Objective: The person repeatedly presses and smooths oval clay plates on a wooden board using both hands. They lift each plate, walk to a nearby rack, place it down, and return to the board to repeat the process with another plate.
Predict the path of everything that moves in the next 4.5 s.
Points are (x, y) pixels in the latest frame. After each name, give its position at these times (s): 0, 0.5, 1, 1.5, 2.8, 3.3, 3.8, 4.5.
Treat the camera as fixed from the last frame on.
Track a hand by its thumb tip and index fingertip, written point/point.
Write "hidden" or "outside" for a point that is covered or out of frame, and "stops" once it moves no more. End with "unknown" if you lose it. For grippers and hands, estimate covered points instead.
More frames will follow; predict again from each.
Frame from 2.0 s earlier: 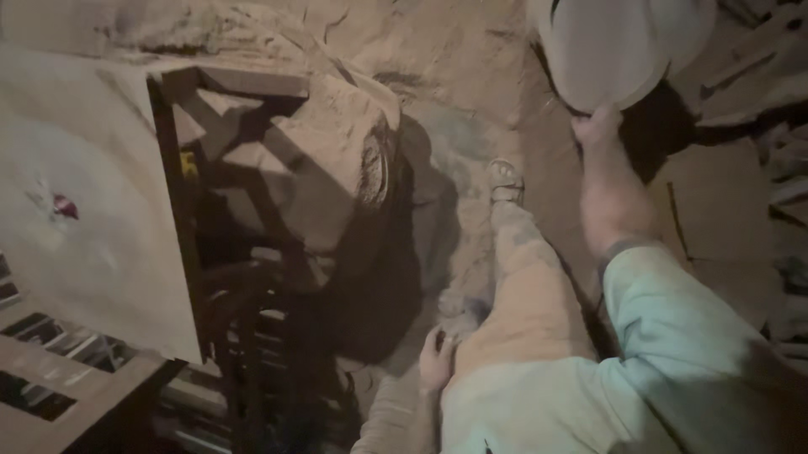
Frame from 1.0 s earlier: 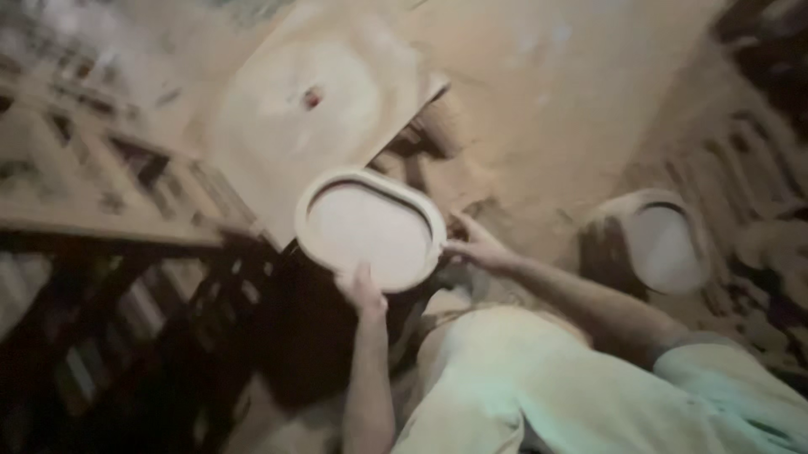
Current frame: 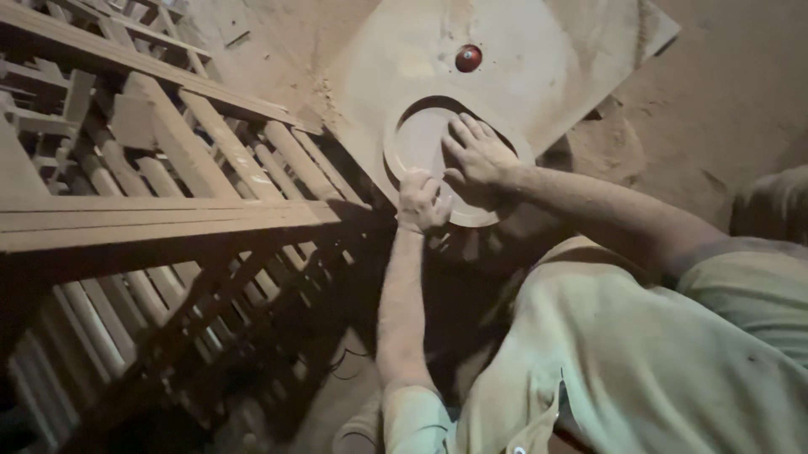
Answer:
oval rimmed plate: (454, 158) (442, 130) (440, 122) (432, 118) (418, 134) (422, 140) (420, 133) (429, 132)
left hand: (450, 195)/(438, 189) (436, 169)/(431, 167) (432, 164)/(424, 162) (426, 157)/(417, 157) (442, 168)/(430, 173) (455, 159)/(450, 170) (448, 151)/(445, 158) (403, 170)/(375, 149)
right hand: (447, 175)/(445, 133) (439, 148)/(441, 102) (432, 141)/(434, 94) (420, 134)/(419, 90) (412, 146)/(391, 123) (421, 158)/(389, 146) (405, 142)/(388, 132) (428, 144)/(427, 95)

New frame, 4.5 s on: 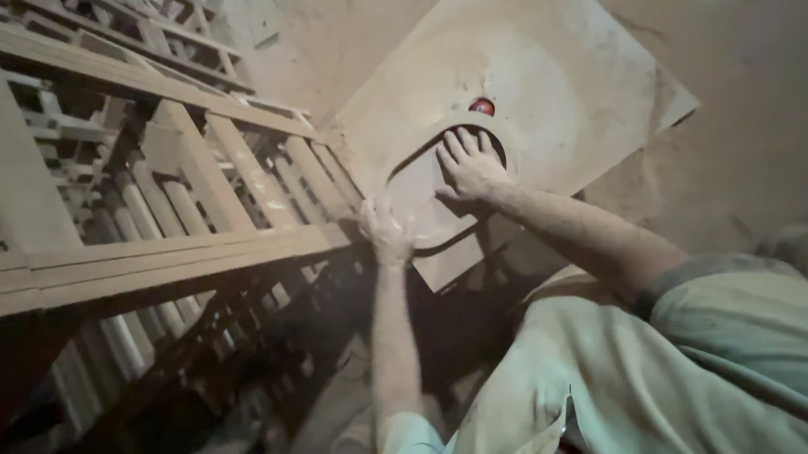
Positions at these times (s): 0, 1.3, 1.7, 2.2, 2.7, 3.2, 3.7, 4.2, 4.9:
oval rimmed plate: (442, 182) (461, 189) (467, 190) (470, 187) (490, 184) (481, 197) (494, 203) (494, 207) (474, 208)
left hand: (414, 216)/(388, 195) (456, 229)/(426, 198) (481, 231)/(439, 208) (489, 223)/(446, 203) (527, 235)/(480, 211) (481, 274)/(466, 214) (510, 286)/(480, 232) (538, 286)/(488, 237) (520, 268)/(475, 238)
right hand: (440, 193)/(442, 145) (467, 200)/(439, 164) (474, 201)/(436, 175) (467, 185)/(435, 170) (478, 185)/(473, 140) (466, 198)/(466, 150) (476, 207)/(465, 161) (471, 217)/(451, 174) (451, 220)/(425, 188)

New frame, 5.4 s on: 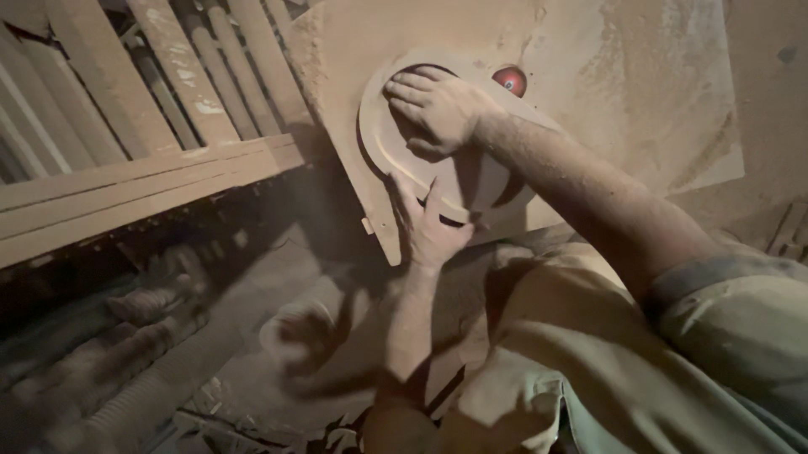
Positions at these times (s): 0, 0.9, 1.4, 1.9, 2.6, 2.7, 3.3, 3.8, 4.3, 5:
oval rimmed plate: (442, 136) (475, 105) (469, 100) (456, 127) (453, 146) (448, 151) (426, 175) (413, 164) (410, 161) (406, 177)
left hand: (475, 225)/(438, 175) (482, 161)/(435, 117) (425, 34)/outside unknown
right hand: (415, 144)/(395, 98) (464, 132)/(478, 66) (461, 128)/(473, 57) (461, 148)/(456, 87) (456, 167)/(424, 128) (452, 172)/(417, 135) (419, 192)/(387, 178) (400, 176)/(379, 168) (398, 171)/(411, 117) (391, 191)/(394, 134)

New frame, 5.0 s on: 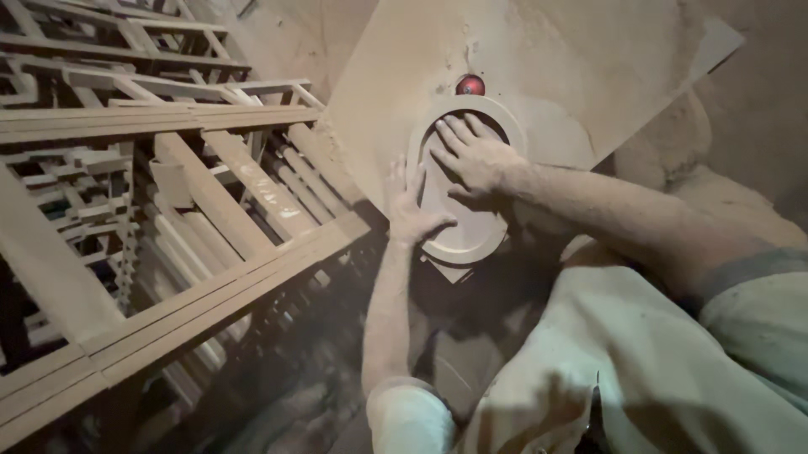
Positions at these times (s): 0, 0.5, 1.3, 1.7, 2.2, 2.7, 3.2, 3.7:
oval rimmed plate: (465, 179) (464, 185) (483, 182) (478, 172) (488, 168) (481, 175) (475, 172) (450, 166)
left hand: (454, 225)/(421, 164) (472, 230)/(421, 181) (506, 220)/(440, 202) (504, 203)/(443, 189) (508, 220)/(464, 190) (487, 227)/(480, 226) (496, 220)/(484, 220) (480, 208)/(466, 212)
right hand: (454, 194)/(436, 146) (462, 199)/(430, 157) (478, 198)/(433, 173) (465, 188)/(434, 158) (474, 182)/(463, 134) (464, 188)/(453, 138) (454, 184)/(434, 141) (422, 174)/(403, 148)

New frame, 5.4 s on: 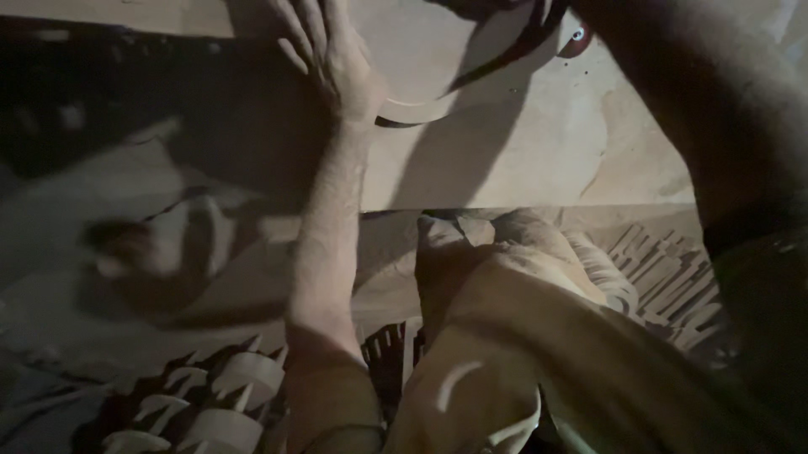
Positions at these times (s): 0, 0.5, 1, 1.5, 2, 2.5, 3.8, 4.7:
oval rimmed plate: (448, 32) (538, 29) (676, 24) (519, 106) (437, 170) (336, 235) (127, 267) (127, 267)

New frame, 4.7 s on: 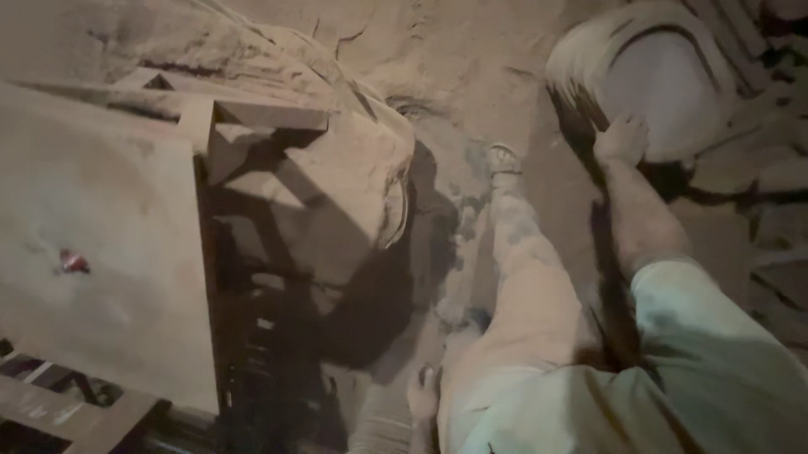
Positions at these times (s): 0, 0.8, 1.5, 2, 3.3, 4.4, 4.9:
oval rimmed plate: (656, 86) (481, 146) (188, 297) (181, 286) (153, 292) (124, 288) (113, 287)
left hand: (432, 359)/(430, 354) (462, 278)/(430, 239) (215, 334)/(190, 329) (190, 318)/(140, 317) (194, 334)/(180, 339) (167, 325)/(160, 322) (163, 325)/(153, 325)
right hand: (591, 121)/(627, 100) (480, 158)/(481, 137) (220, 324)/(182, 292) (213, 306)/(178, 271) (175, 311)/(136, 271) (152, 303)/(102, 270) (140, 305)/(88, 273)

